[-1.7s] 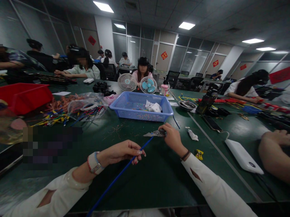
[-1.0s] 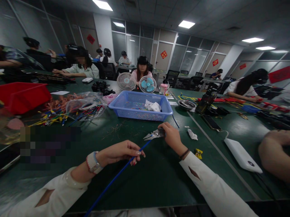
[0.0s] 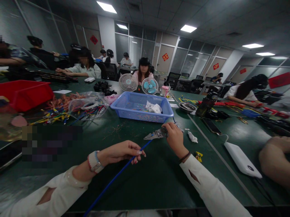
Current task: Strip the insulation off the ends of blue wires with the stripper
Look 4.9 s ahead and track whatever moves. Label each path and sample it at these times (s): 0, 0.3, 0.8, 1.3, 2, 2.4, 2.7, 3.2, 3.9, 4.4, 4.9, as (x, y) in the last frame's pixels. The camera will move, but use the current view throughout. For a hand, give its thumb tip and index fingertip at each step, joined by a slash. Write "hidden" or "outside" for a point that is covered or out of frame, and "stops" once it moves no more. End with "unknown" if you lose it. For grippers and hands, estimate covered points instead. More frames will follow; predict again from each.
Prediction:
long blue wire: (117, 176) (117, 177) (117, 176) (118, 174) (120, 171) (120, 168) (119, 170) (115, 171) (111, 155) (113, 142) (113, 140)
wire stripper pliers: (162, 133) (163, 132) (166, 128) (169, 109) (162, 117) (163, 128) (162, 130) (162, 132) (160, 139) (156, 142) (156, 141)
left hand: (142, 155)/(145, 156) (142, 155)/(144, 155) (142, 155)/(144, 156) (141, 155)/(144, 156) (141, 144)/(137, 144) (141, 143)/(143, 143) (141, 145)/(144, 145) (141, 147)/(145, 146) (137, 142)/(143, 139) (134, 138)/(139, 137) (133, 135)/(137, 133)
right hand: (169, 131)/(162, 127) (169, 131)/(162, 127) (173, 129)/(166, 124) (172, 114)/(171, 113) (162, 121)/(159, 117) (166, 132)/(161, 124) (167, 134)/(160, 124) (165, 135)/(159, 130) (159, 145)/(163, 149) (153, 148)/(154, 154) (152, 146)/(149, 149)

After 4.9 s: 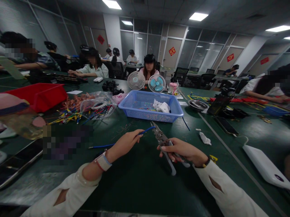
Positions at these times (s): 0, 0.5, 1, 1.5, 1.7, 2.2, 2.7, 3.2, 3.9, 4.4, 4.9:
wire stripper pliers: (165, 143) (173, 142) (171, 129) (167, 135) stops
left hand: (142, 136)/(145, 134) (143, 137)/(145, 136) (143, 138)/(145, 137) (143, 138)/(145, 137) (143, 138)/(146, 137) (143, 139)/(145, 137) (144, 140)/(146, 138) (143, 140)/(147, 140) (145, 140)/(147, 138) (143, 140)/(146, 138) (143, 141)/(146, 140)
right hand: (162, 149)/(159, 151) (172, 149)/(174, 152) (175, 135)/(170, 119) (172, 136)/(167, 121) (173, 137)/(167, 121) (172, 137)/(167, 122) (173, 138)/(166, 123) (172, 140)/(165, 127) (172, 139)/(168, 131) stops

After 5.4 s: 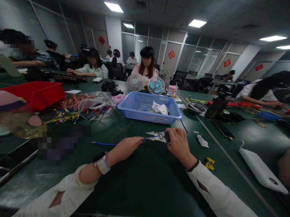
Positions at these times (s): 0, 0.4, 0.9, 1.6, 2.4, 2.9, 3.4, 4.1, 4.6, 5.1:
long blue wire: (122, 144) (121, 144) (120, 145) (121, 144) (120, 144) (120, 144) (119, 149) (120, 153) (119, 155) (124, 161)
left hand: (141, 143)/(145, 142) (141, 144)/(145, 142) (141, 143)/(144, 142) (141, 143)/(143, 143) (141, 142)/(145, 140) (141, 142)/(143, 143) (145, 142)/(145, 146) (149, 147)/(150, 149) (148, 147)/(149, 149) (151, 147)/(151, 148)
right hand: (170, 139)/(166, 131) (170, 140)/(166, 134) (171, 141)/(167, 137) (170, 141)/(167, 138) (169, 140)/(166, 134) (170, 138)/(164, 132) (172, 139)/(164, 128) stops

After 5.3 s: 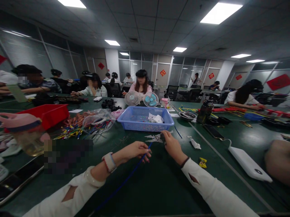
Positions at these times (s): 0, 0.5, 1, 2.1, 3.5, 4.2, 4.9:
long blue wire: (127, 179) (134, 176) (133, 180) (133, 183) (131, 181) (126, 181) (126, 182)
right hand: (169, 142)/(161, 132) (167, 144)/(159, 132) (165, 143)/(160, 138) (168, 142)/(161, 135) (170, 140)/(165, 137) (168, 140)/(162, 134) (170, 140)/(166, 137)

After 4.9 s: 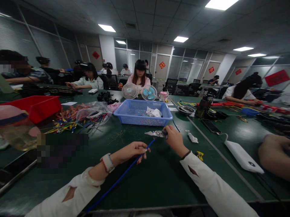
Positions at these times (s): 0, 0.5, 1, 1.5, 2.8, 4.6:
wire stripper pliers: (163, 134) (165, 132) (173, 122) (171, 124) (189, 123) (167, 128)
right hand: (168, 134)/(164, 131) (171, 133)/(167, 130) (174, 125)/(173, 124) (170, 129)/(170, 130) (191, 124)/(188, 120) (169, 131)/(166, 124)

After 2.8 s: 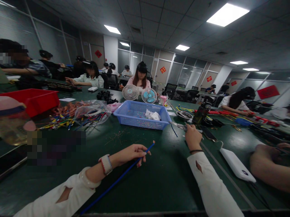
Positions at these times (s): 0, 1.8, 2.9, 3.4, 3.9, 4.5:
long blue wire: (121, 177) hidden (116, 155) stops
wire stripper pliers: (187, 128) (165, 132) (161, 135) (160, 138) stops
right hand: (189, 129)/(186, 126) (167, 135)/(165, 127) (163, 139)/(161, 131) (159, 141)/(158, 137) (159, 141)/(159, 142) (159, 141)/(158, 136)

